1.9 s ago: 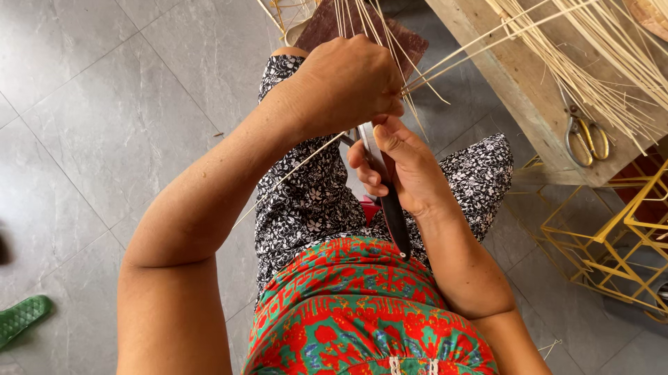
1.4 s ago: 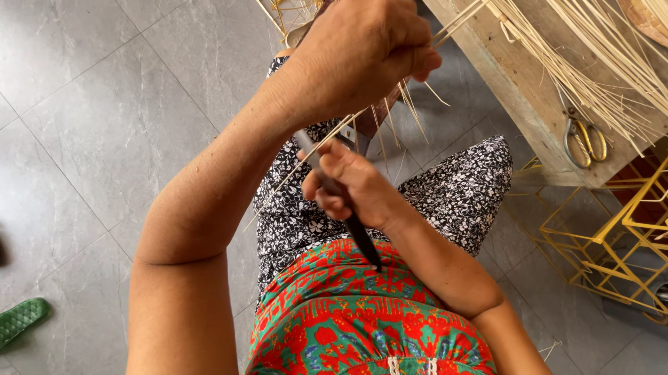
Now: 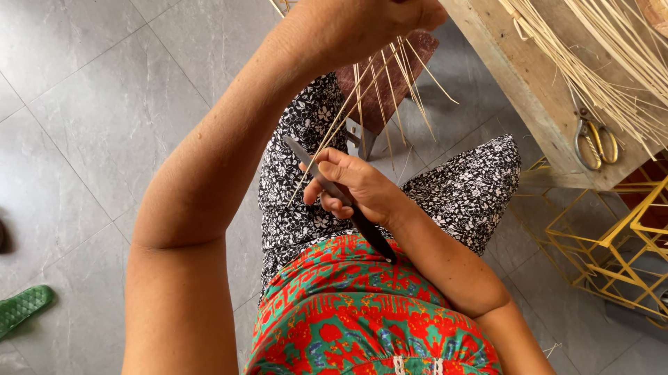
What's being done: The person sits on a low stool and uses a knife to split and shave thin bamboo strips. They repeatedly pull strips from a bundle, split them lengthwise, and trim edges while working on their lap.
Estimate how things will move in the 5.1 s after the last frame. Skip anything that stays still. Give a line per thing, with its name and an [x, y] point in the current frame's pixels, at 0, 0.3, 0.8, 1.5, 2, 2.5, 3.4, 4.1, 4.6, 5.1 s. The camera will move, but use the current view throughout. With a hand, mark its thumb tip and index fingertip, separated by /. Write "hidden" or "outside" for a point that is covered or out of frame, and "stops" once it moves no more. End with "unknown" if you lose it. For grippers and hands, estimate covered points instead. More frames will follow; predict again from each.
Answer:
black-handled knife: [342, 200] [361, 187] [348, 197] [362, 194] [444, 143] [466, 108] [474, 148] [480, 146] [486, 160] [461, 149]
long flat bamboo strip: [360, 78] [378, 68] [373, 60] [368, 17] [420, 47] [451, 82] [473, 120] [491, 115] [472, 131] [441, 123]
long thin bamboo strip: [367, 83] [376, 70] [381, 62] [386, 13] [485, 20] [489, 39] [462, 51] [494, 100] [402, 172] [402, 172]
left hand: [428, 15]/[413, 14] [378, 101]/[371, 97] [376, 92]/[372, 92] [376, 38]/[384, 8] [333, 149]/[346, 143] [295, 187]/[310, 181] [276, 174]/[285, 166] [240, 195]/[248, 191] [238, 193]/[246, 185] [267, 179]/[287, 162]
right hand: [324, 160]/[312, 167] [348, 145]/[331, 148] [331, 157]/[315, 165] [347, 159]/[329, 163] [444, 112]/[424, 93] [463, 71]/[437, 76] [467, 117]/[454, 111] [481, 111]/[463, 95] [482, 129]/[454, 123] [464, 115]/[439, 114]

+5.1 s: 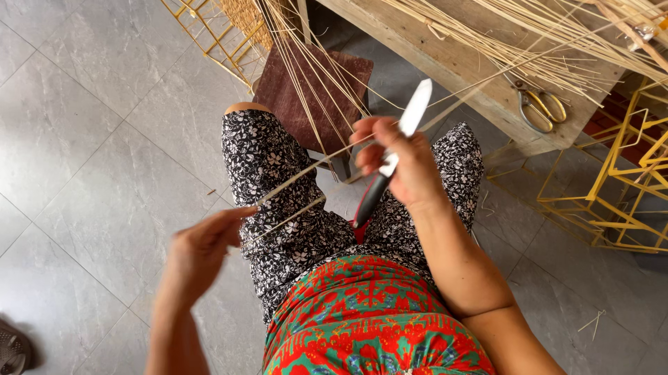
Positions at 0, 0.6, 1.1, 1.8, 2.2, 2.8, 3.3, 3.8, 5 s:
black-handled knife: [394, 154] [507, 135] [454, 145] [347, 193] [406, 179] [535, 137] [494, 136] [375, 171] [395, 142]
long flat bamboo strip: [371, 136] [344, 136] [383, 126] [284, 213] [230, 216] [330, 148] [236, 124] [305, 151] [315, 99]
left hand: [235, 230]/[249, 210] [30, 238]/[40, 231] [88, 181]/[91, 170] [371, 136]/[376, 118] [367, 141]/[376, 119] [298, 155]/[302, 148] [222, 128]/[227, 126] [291, 163]/[298, 150] [194, 122]/[195, 118]
right hand: [384, 125]/[365, 130] [526, 99]/[517, 96] [449, 116]/[436, 112] [331, 203]/[326, 200] [427, 168]/[395, 123] [576, 126]/[570, 97] [523, 116]/[506, 92] [370, 145]/[355, 115] [400, 113]/[386, 82]

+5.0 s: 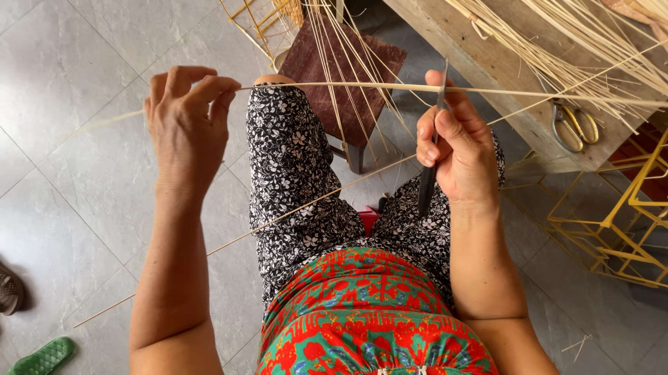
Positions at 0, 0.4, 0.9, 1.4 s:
black-handled knife: [434, 141] [393, 105] [362, 137] [380, 170]
long flat bamboo strip: [360, 84] [387, 53] [201, 34] hidden
left hand: [231, 90]/[233, 86] [304, 71]/[307, 49] outside outside
right hand: [447, 112]/[436, 78] [379, 86]/[366, 54] [341, 107]/[321, 94] [365, 143]/[338, 131]

